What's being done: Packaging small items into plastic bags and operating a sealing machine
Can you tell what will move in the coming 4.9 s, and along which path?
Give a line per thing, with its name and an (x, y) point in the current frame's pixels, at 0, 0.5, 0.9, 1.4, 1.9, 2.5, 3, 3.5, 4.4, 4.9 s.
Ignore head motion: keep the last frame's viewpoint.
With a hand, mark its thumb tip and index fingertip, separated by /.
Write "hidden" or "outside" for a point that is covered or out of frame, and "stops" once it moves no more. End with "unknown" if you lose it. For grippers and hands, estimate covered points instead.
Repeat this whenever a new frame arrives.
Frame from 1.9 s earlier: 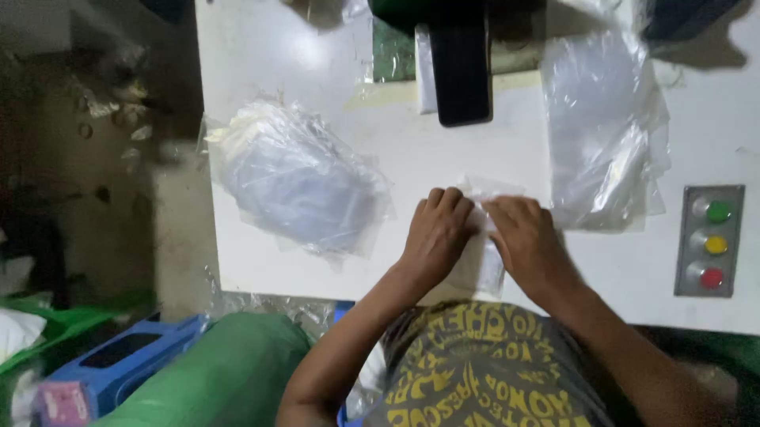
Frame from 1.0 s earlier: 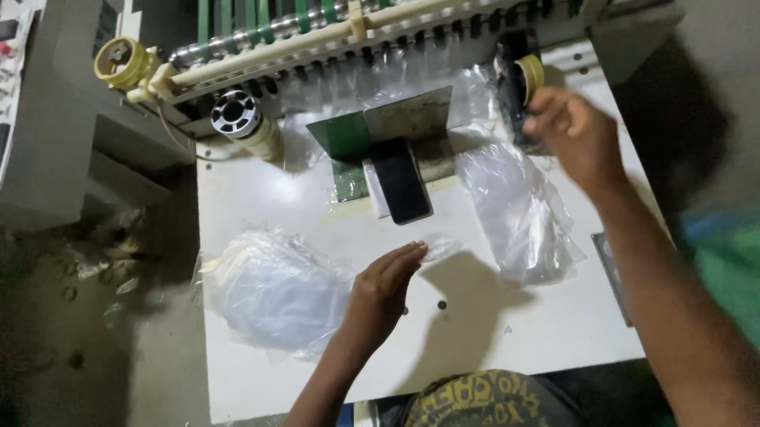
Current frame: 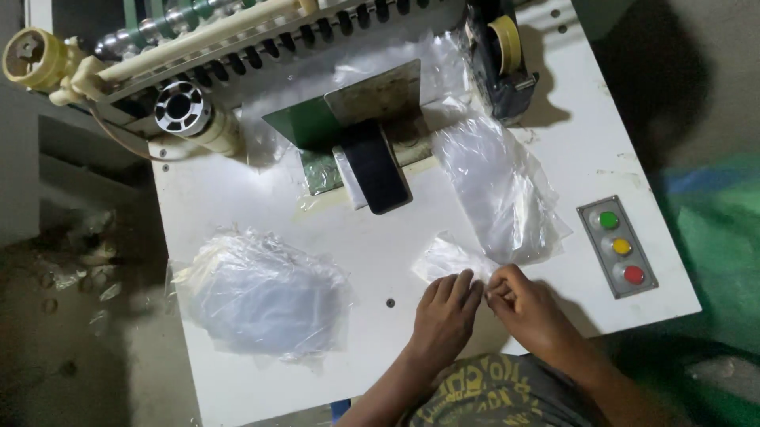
folded packet of clear plastic bags: (451, 261) (469, 284) (530, 238) stops
stack of clear plastic bags: (499, 192) (496, 190) (496, 196) (466, 172) (482, 399) (460, 366) (427, 288) (426, 320) (472, 291) (431, 267)
left hand: (469, 294)/(477, 281) (451, 214)/(435, 204) (457, 201)/(449, 198) (490, 209)/(467, 204) (425, 391)/(441, 372) (435, 385)/(426, 357) (380, 313)/(377, 276) (313, 293)/(297, 301) (408, 337)/(414, 334) (458, 308)/(442, 282)
right hand: (492, 297)/(493, 289) (503, 149)/(529, 132) (506, 208)/(534, 187) (475, 198)/(480, 189) (499, 409)/(487, 399) (502, 340)/(498, 347) (444, 300)/(449, 302) (421, 324)/(414, 318) (487, 259)/(488, 263) (438, 263)/(455, 257)

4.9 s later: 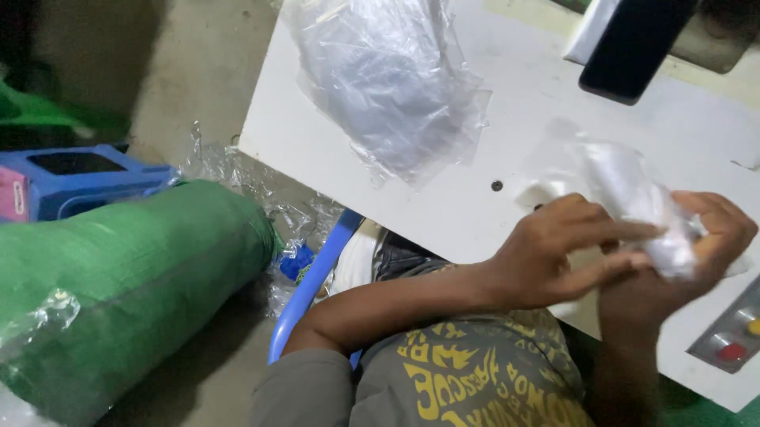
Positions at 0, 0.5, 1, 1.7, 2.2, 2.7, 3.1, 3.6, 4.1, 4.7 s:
folded packet of clear plastic bags: (696, 249) (696, 249) (696, 249) (696, 249) (696, 249) (696, 249) (696, 249) (696, 249) (696, 249) (685, 264)
stack of clear plastic bags: (629, 202) (584, 188) (584, 200) (580, 188) (536, 245) (547, 265) (667, 147) (618, 189) (630, 199) (692, 261)
left hand: (636, 268)/(653, 232) (621, 278)/(649, 256) (563, 215)/(575, 162) (539, 190)/(558, 151) (544, 223)/(536, 216) (546, 236)/(572, 216) (614, 158)/(678, 131) (584, 214)/(611, 199) (630, 240)/(643, 245) outside/(744, 184)
right hand: (660, 207)/(681, 216) (605, 231)/(599, 226) (641, 197)/(636, 177) (586, 207)/(632, 173) (548, 235)/(553, 221) (561, 241)/(557, 240) outside outside (621, 244)/(637, 238) (713, 297)/(695, 294)

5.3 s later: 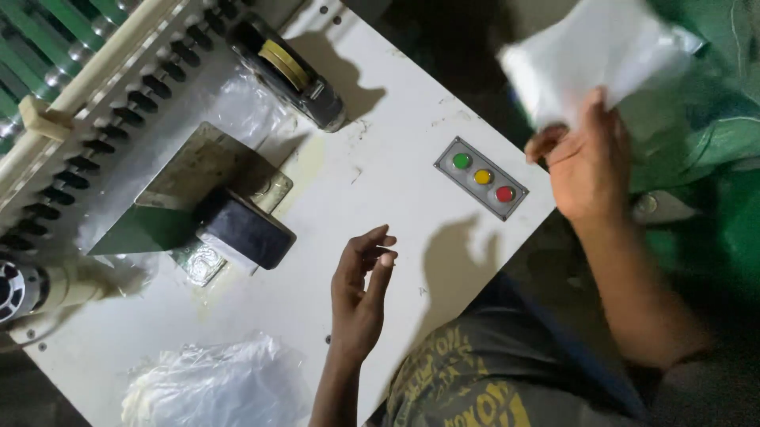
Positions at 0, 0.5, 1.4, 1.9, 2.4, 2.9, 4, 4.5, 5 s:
stack of clear plastic bags: hidden hidden (82, 228) (132, 210) (136, 214) (133, 208) (82, 227) (72, 371) (294, 256)
stack of clear plastic bags: hidden hidden (176, 119) (210, 110) (221, 112) (216, 108) (218, 106) (350, 206) (318, 237)
left hand: (387, 256)/(386, 231) outside (85, 329)/(122, 306) (137, 246)/(150, 244) (102, 281)/(141, 256) (110, 285)/(144, 260) (99, 232)/(100, 240) (115, 368)/(88, 370) (252, 320)/(228, 283)
right hand: (582, 106)/(565, 103) (473, 174)/(448, 159) (290, 134)/(293, 138) (245, 73)/(261, 99) (268, 88)/(272, 103) (266, 89)/(269, 104) (242, 114)/(235, 82) (416, 231)/(376, 221) (307, 287)/(310, 271)

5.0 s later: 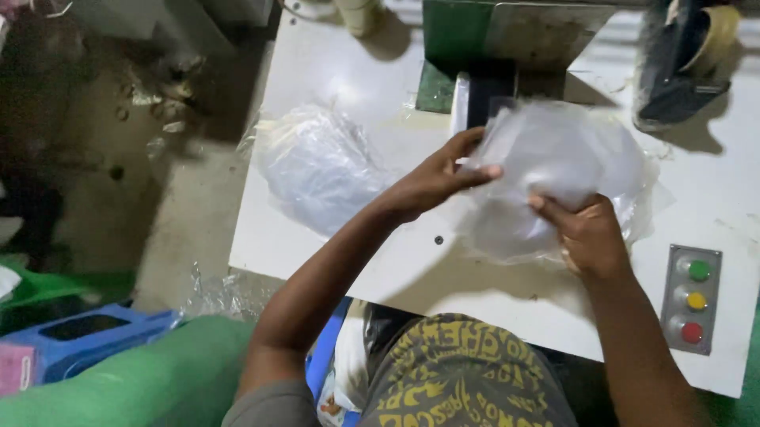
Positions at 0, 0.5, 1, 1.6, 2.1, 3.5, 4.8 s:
stack of clear plastic bags: (540, 172) (534, 204) (488, 304) (472, 296) (483, 245) (508, 243) (478, 225)
left hand: (499, 174)/(485, 131) (491, 248)/(485, 214) (443, 313)/(437, 342) (461, 286)/(464, 283) (457, 237)/(457, 216) (472, 236)/(476, 212) (478, 260)/(481, 221)
right hand: (515, 200)/(525, 193) (511, 256)/(521, 242) (517, 332)/(525, 335) (506, 302)/(480, 301) (495, 266)/(501, 241) (530, 259)/(512, 228) (483, 253)/(490, 215)

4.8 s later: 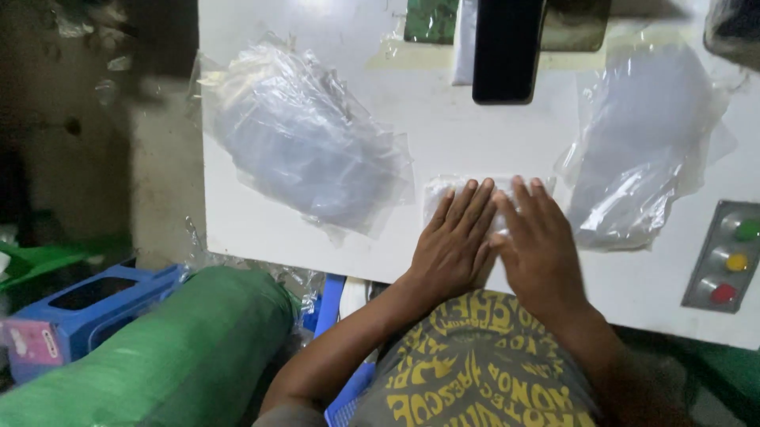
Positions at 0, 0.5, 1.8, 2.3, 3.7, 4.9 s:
stack of clear plastic bags: (493, 208) (506, 207) (512, 258) (524, 204) (532, 237) (532, 237)
stack of clear plastic bags: (641, 145) (641, 145) (641, 145) (641, 145) (641, 145) (479, 323)
left hand: (492, 245)/(497, 199) (483, 227)/(489, 187) (510, 249)/(495, 256) (491, 241)/(531, 234) (570, 187)/(546, 134) (460, 332)/(465, 331)
right hand: (498, 240)/(509, 195) (495, 236)/(522, 184) (528, 233)/(529, 222) outside (672, 167)/(746, 150) (500, 346)/(481, 324)

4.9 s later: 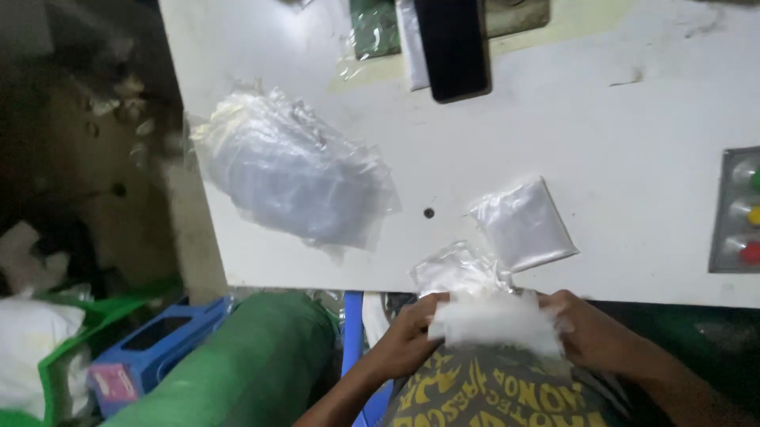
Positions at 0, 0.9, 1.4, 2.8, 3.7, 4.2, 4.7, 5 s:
stack of clear plastic bags: (487, 311) (484, 235) (492, 234) (476, 194) (497, 188) (486, 192) (493, 216) (493, 242)
left hand: (458, 324)/(466, 322) (444, 241)/(430, 219) (381, 216)/(384, 189) (461, 228)/(467, 206) (481, 218)/(466, 169) (471, 211)/(463, 164) (477, 216)/(465, 180) (486, 233)/(476, 228)
right hand: (511, 331)/(492, 311) (481, 244)/(484, 228) (480, 249)/(475, 231) (485, 221)/(493, 207) (525, 168)/(518, 145) (472, 223)/(478, 167) (496, 208)/(484, 184) (492, 231)/(491, 230)

